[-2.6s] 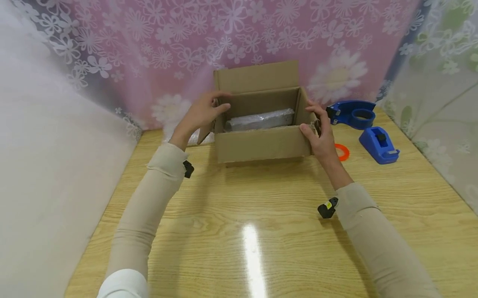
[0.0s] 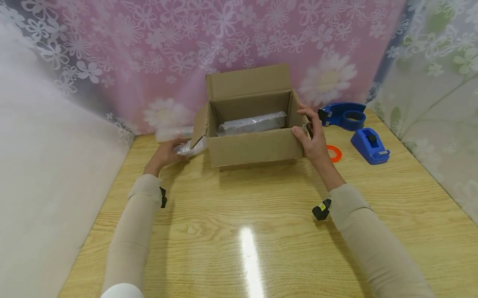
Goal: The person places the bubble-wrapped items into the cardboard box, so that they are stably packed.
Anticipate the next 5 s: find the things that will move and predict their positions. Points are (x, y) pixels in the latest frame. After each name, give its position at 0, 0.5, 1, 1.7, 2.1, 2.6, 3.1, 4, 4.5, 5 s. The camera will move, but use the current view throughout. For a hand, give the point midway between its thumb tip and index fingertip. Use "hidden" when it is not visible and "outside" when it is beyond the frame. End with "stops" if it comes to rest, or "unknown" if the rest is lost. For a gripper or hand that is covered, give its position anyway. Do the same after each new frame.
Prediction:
white bubble-wrapped bundle: (188, 148) (179, 144) (167, 130) (189, 105) (213, 103) (239, 103) (252, 109) (260, 118) stops
left hand: (194, 149) (182, 147) (169, 134) (190, 112) (212, 108) (236, 107) (250, 112) (258, 121) stops

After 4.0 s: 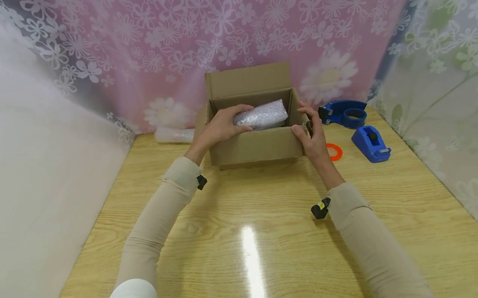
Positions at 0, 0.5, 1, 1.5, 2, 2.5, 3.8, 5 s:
left hand: (258, 119) (258, 120) (258, 122) (258, 121) (256, 115) (227, 101) (184, 139) (183, 145)

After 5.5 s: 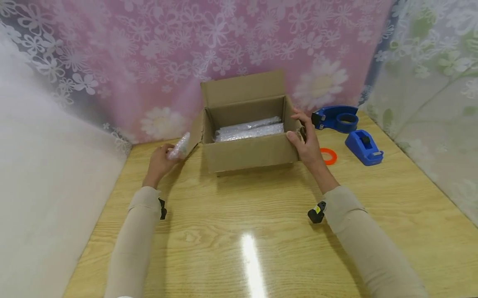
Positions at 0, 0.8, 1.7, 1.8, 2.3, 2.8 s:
bubble-wrapped item with pink markings: (178, 147) (178, 106) (244, 107) (250, 109) (257, 116) (255, 122)
left hand: (183, 152) (180, 116) (240, 111) (246, 113) (251, 117) (247, 119)

